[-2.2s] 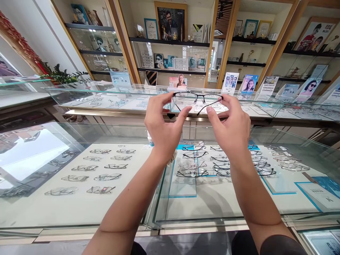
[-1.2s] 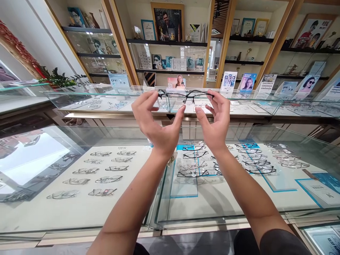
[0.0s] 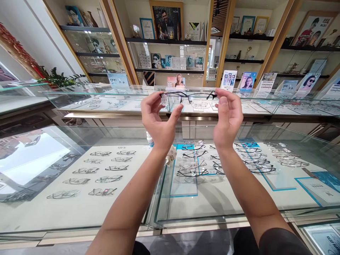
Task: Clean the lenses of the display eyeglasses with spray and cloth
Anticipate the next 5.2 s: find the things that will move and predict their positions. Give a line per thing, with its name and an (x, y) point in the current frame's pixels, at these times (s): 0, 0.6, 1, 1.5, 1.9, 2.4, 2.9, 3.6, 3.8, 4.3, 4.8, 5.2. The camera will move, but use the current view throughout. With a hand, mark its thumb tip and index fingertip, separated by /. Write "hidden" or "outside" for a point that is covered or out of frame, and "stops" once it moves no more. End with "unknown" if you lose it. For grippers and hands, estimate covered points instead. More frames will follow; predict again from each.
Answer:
black-framed eyeglasses: (189, 97) (189, 102) (188, 102) (190, 100) (185, 99) (188, 101) (193, 108) (205, 120) (208, 126) (211, 136) (216, 130) (213, 131)
left hand: (181, 106)/(160, 93) (188, 109)/(164, 96) (185, 108)/(165, 96) (185, 108)/(169, 97) (181, 109)/(159, 95) (182, 108)/(166, 95) (193, 117)/(183, 98) (202, 126)/(198, 106) (206, 130)/(203, 113) (209, 136)/(212, 121) (210, 136)/(210, 133) (213, 139)/(211, 134)
right hand: (221, 100)/(216, 85) (217, 95)/(203, 102) (214, 95)/(205, 108) (215, 96)/(214, 106) (213, 98)/(207, 99) (213, 96)/(200, 98) (204, 109)/(203, 110) (205, 125)/(207, 128) (211, 130)/(210, 131) (213, 138)/(211, 139) (216, 130)/(216, 130) (213, 131)/(214, 132)

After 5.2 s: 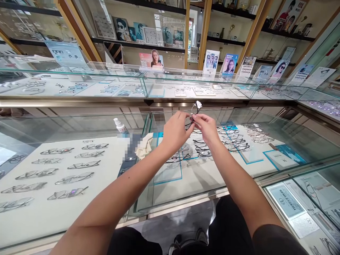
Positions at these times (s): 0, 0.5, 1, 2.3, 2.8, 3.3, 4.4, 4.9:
black-framed eyeglasses: (193, 115) (194, 119) (200, 134) (203, 127) (202, 123) (176, 122) (169, 130) (170, 130)
left hand: (193, 124)/(191, 118) (192, 125)/(189, 119) (199, 139)/(196, 134) (200, 128)/(200, 127) (199, 123)/(199, 123) (177, 122)/(174, 125) (168, 132)/(167, 133) (169, 133)/(167, 134)
right hand: (192, 115)/(194, 116) (204, 108)/(208, 119) (225, 103)/(229, 116) (223, 105)/(228, 117) (223, 105)/(226, 117) (208, 106)/(216, 120) (175, 132)/(186, 135) (173, 135)/(182, 135)

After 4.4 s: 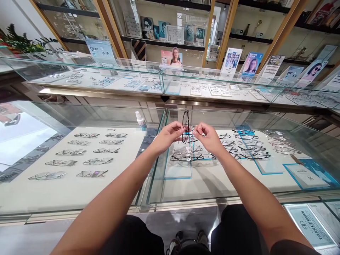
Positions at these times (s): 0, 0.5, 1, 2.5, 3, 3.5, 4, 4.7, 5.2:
left hand: (185, 130)/(183, 131) (186, 131)/(184, 131) (188, 133)/(186, 134) (185, 128)/(182, 130) (188, 131)/(184, 132) (190, 134)/(186, 135) (185, 128)/(181, 129) (179, 123)/(175, 124) (186, 131)/(183, 131)
right hand: (192, 131)/(202, 135) (190, 133)/(199, 135) (191, 135)/(197, 135) (199, 128)/(200, 127) (190, 133)/(200, 130) (190, 137)/(199, 133) (194, 131)/(202, 129) (196, 130)/(204, 130) (185, 137)/(186, 126)

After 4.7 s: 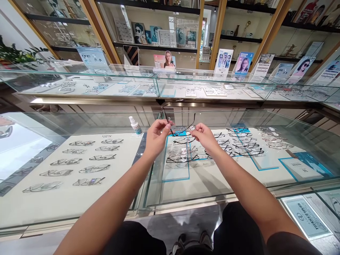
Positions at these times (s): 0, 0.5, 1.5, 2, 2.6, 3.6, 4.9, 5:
black-framed eyeglasses: (181, 133) (180, 129) (186, 133) (193, 126) (192, 126) (181, 133) (196, 122) (197, 122)
small white spray bottle: (135, 125) (135, 125) (135, 125) (136, 126) (154, 125) (168, 137) (135, 122) (134, 122)
left hand: (172, 126)/(169, 127) (180, 133)/(177, 133) (178, 131)/(182, 132) (145, 124)/(127, 116) (157, 118)/(159, 123) (172, 127)/(172, 142) unknown
right hand: (190, 132)/(198, 131) (179, 139)/(180, 128) (182, 134)/(180, 134) (193, 126)/(189, 131) (192, 126)/(189, 131) (181, 136)/(179, 143) (198, 120)/(195, 123) (198, 120)/(196, 123)

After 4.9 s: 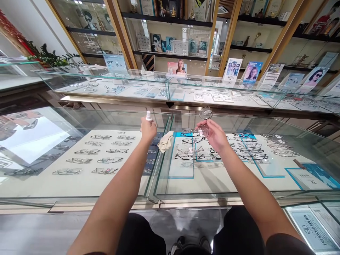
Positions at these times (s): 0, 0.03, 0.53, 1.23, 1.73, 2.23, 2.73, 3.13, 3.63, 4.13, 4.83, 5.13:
black-framed eyeglasses: (204, 123) (205, 123) (207, 122) (206, 122) (204, 124) (204, 124) (203, 124) (203, 125) (186, 125) (187, 127) (185, 131) (185, 131)
beige cleaning cloth: (166, 141) (166, 141) (166, 141) (166, 141) (162, 143) (162, 143) (164, 135) (167, 122) (176, 121) (174, 124) (175, 126) (173, 130)
right hand: (206, 121)/(203, 124) (206, 121)/(204, 124) (209, 120)/(206, 123) (207, 121)/(204, 124) (206, 122)/(203, 125) (205, 122)/(203, 126) (205, 122)/(202, 126) (205, 123)/(202, 126) (186, 126)/(184, 131) (189, 128)/(186, 134) (185, 131)/(182, 137) (184, 132)/(182, 138)

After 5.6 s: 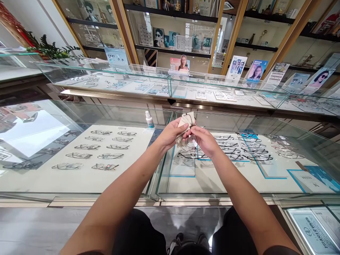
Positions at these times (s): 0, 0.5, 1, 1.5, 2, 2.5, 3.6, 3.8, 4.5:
left hand: (191, 125)/(194, 122) (184, 116)/(187, 126) (190, 122)/(188, 125) (191, 125)/(192, 123) (185, 118)/(189, 126) (188, 119)/(190, 128) (193, 126)/(196, 122) stops

